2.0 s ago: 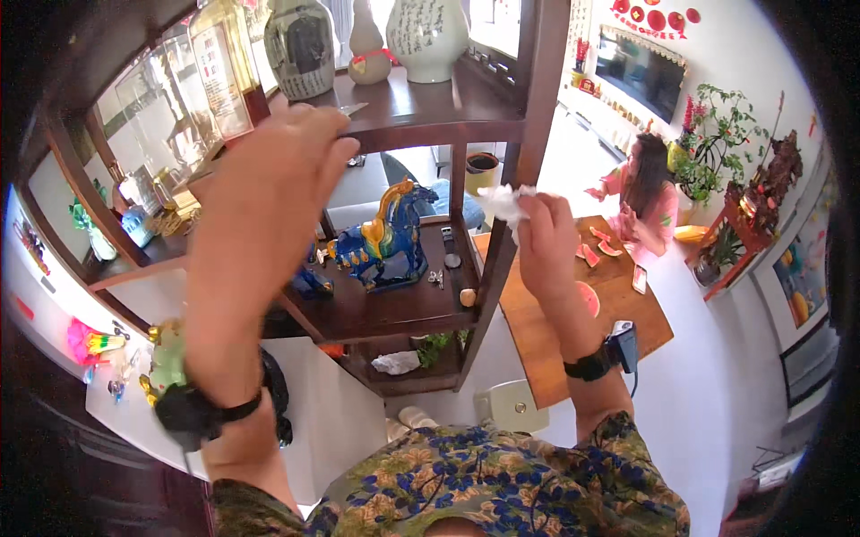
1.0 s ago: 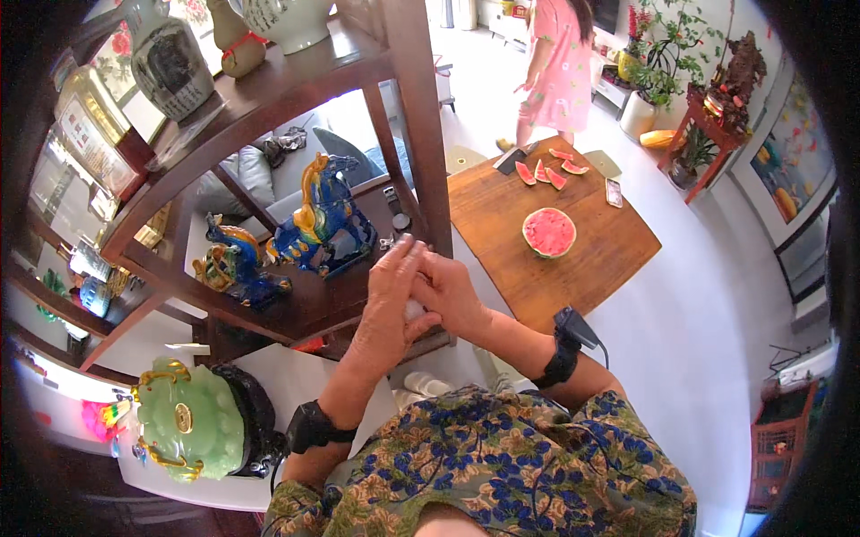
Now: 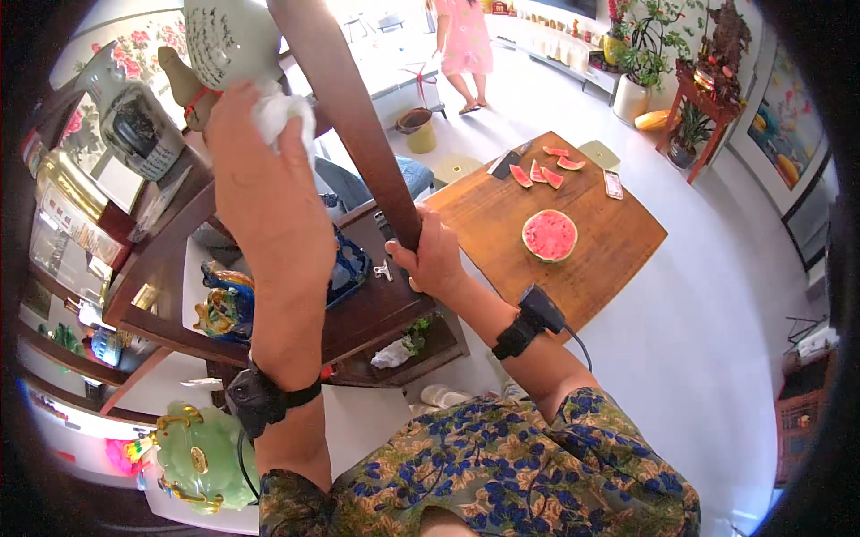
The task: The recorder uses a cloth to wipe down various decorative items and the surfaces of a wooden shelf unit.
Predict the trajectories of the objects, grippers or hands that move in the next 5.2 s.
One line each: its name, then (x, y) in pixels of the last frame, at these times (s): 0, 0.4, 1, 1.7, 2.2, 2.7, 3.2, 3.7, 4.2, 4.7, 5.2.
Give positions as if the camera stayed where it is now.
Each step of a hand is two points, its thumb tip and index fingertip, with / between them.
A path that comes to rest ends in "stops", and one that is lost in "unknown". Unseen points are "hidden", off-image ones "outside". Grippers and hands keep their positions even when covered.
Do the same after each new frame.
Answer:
crumpled white wiping cloth: (285, 118) (281, 147) (191, 238) (144, 288) (187, 237) (289, 137) (291, 140) (198, 229) (170, 255) (337, 118) (359, 256)
left hand: (297, 126)/(270, 90) (280, 154)/(268, 123) (183, 229)/(168, 209) (125, 285)/(117, 270) (172, 235)/(155, 215) (273, 140)/(268, 110) (288, 170)/(273, 129) (204, 248)/(181, 223) (161, 260)/(146, 241) (325, 144)/(316, 104) (345, 256)/(335, 224)

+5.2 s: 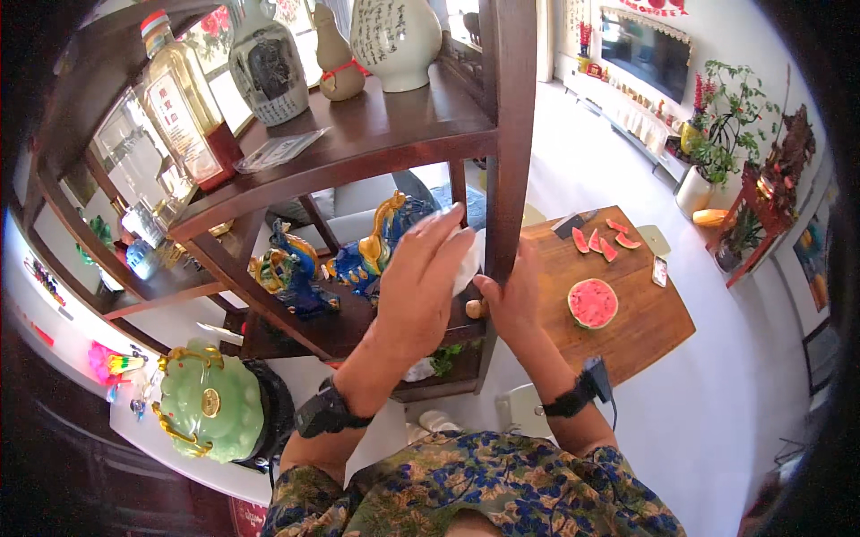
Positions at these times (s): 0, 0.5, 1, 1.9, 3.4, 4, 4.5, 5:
crumpled white wiping cloth: (466, 262) (488, 277) (512, 97) hidden (494, 353) (473, 337) (399, 347) (410, 346)
left hand: (452, 257)/(455, 227) (459, 291)/(466, 243) (343, 200)/(345, 150) (365, 199)/(356, 151) (347, 194)/(345, 138) (350, 190)/(347, 140) (348, 193)/(344, 143) (350, 190)/(349, 138)
right hand: (477, 273)/(507, 242) (483, 300)/(494, 263) (521, 128)/(511, 74) (496, 327)/(501, 297) (496, 347)/(491, 347) (482, 345)/(480, 329) (405, 356)/(402, 343) (334, 359)/(321, 338)

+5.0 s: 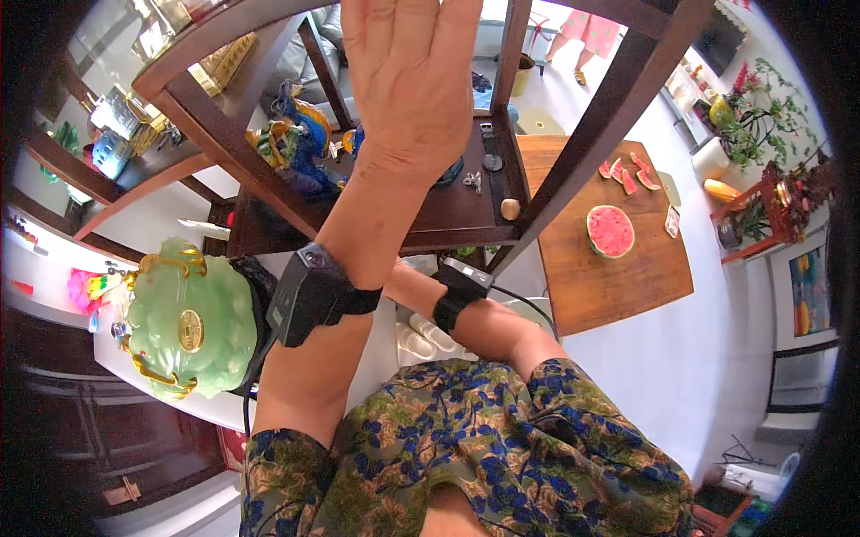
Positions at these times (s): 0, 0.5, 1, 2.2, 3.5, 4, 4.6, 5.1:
crumpled white wiping cloth: (429, 244) (443, 244) (506, 252) (507, 127) (543, 250) (526, 252) (534, 233) (427, 243)
left hand: (436, 25)/outside (444, 22)/outside (422, 23)/outside (413, 11)/outside (443, 16)/outside (450, 6)/outside (499, 165)/(517, 116) (416, 250)/(417, 220)
right hand: (338, 254)/(325, 229) (450, 250)/(447, 234) (516, 273)/(508, 254) (505, 126)/(510, 120) (530, 245)/(529, 238) (518, 250)/(514, 243) (541, 236)/(532, 224) (493, 241)/(480, 230)

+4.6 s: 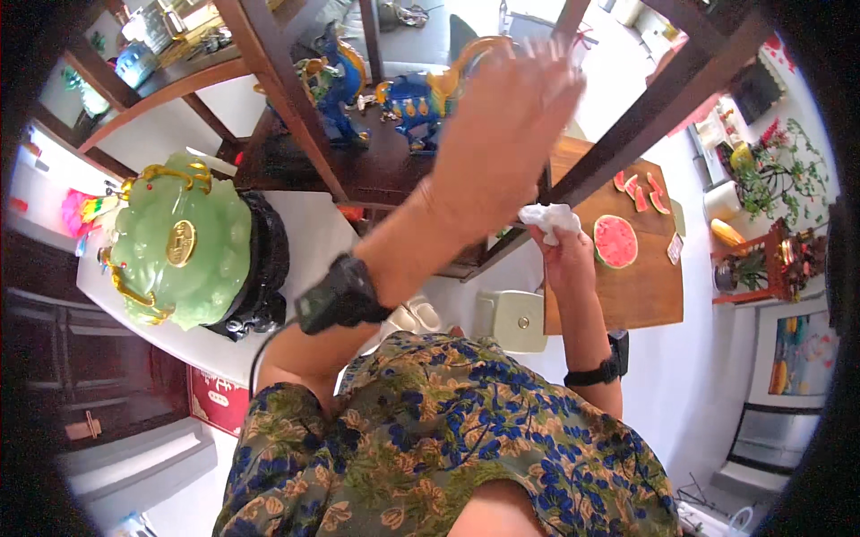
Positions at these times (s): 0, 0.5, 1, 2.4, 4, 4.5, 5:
crumpled white wiping cloth: (550, 220) (450, 200) (338, 133) (461, 236) (524, 239) (521, 231) (504, 251)
left hand: (543, 133)/(571, 90) (436, 206)/(445, 174) (332, 151)/(346, 114) (455, 243)/(473, 219) (609, 140)/(588, 106) (591, 140)/(568, 100) (603, 140)/(584, 105)
right hand: (556, 224)/(548, 211) (514, 215)/(501, 202) (485, 254)/(479, 242) (473, 280)/(479, 258) (519, 247)/(529, 227) (517, 237)/(530, 218) (504, 254)/(509, 250)

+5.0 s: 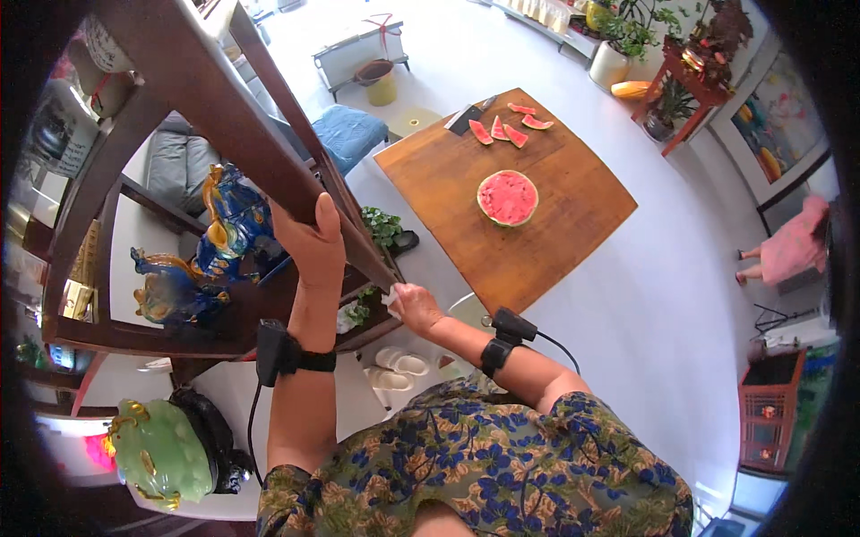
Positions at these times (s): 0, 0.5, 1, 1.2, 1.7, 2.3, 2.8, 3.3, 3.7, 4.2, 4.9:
crumpled white wiping cloth: (391, 301) (462, 356) (570, 435) (568, 429) (587, 431) (613, 434) (611, 428) (637, 352) (632, 318) (664, 339) (683, 279)
left hand: (324, 191)/(293, 172) (338, 174)/(309, 173) (337, 159)/(311, 160) (335, 159)/(307, 158) (303, 168)/(274, 173) (285, 173)/(251, 187) (282, 182)/(245, 193) (226, 213)/(211, 218) (308, 259)/(279, 283) (501, 304)/(481, 303) (553, 302)/(539, 303)
right hand: (392, 303)/(395, 296) (462, 363)/(460, 358) (563, 430)/(567, 431) (563, 427)/(567, 427) (583, 428)/(584, 426) (611, 431)/(611, 433) (609, 427)/(612, 426) (637, 353)/(637, 351) (634, 320)/(629, 315) (663, 340)/(661, 336) (684, 279)/(681, 276)

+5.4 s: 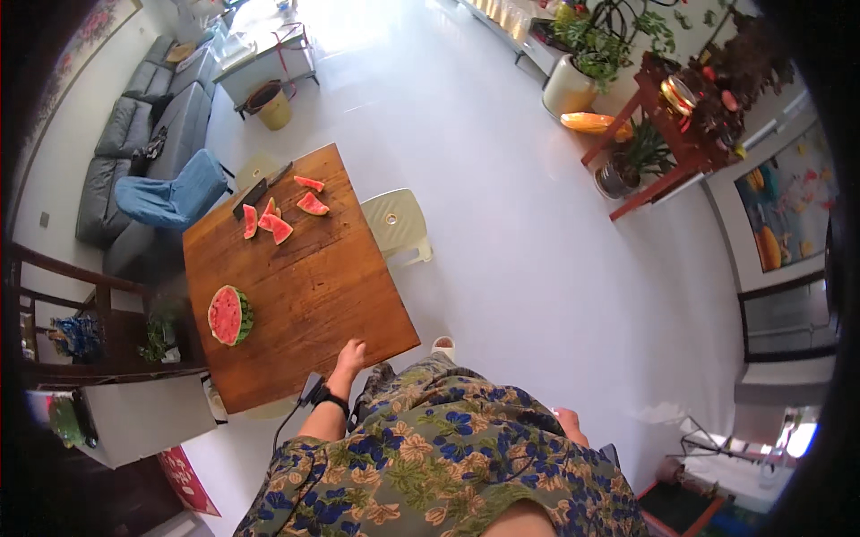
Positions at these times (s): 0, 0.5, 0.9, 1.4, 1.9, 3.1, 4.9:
crumpled white wiping cloth: (555, 412) (583, 325) (595, 258) (557, 208) (519, 158) (408, 84) (348, 50)
left hand: (361, 346)/(357, 344) (382, 324)/(377, 324) (414, 358)/(413, 364) (414, 311)/(412, 320) (398, 221)/(393, 225) (399, 221)/(402, 228) (316, 166)/(323, 168)
right hand: (543, 417)/(548, 414) (578, 330)/(580, 329) (592, 258)/(590, 257) (557, 212)/(556, 211) (519, 162)/(519, 162) (413, 86)/(410, 87) (349, 51)/(351, 51)

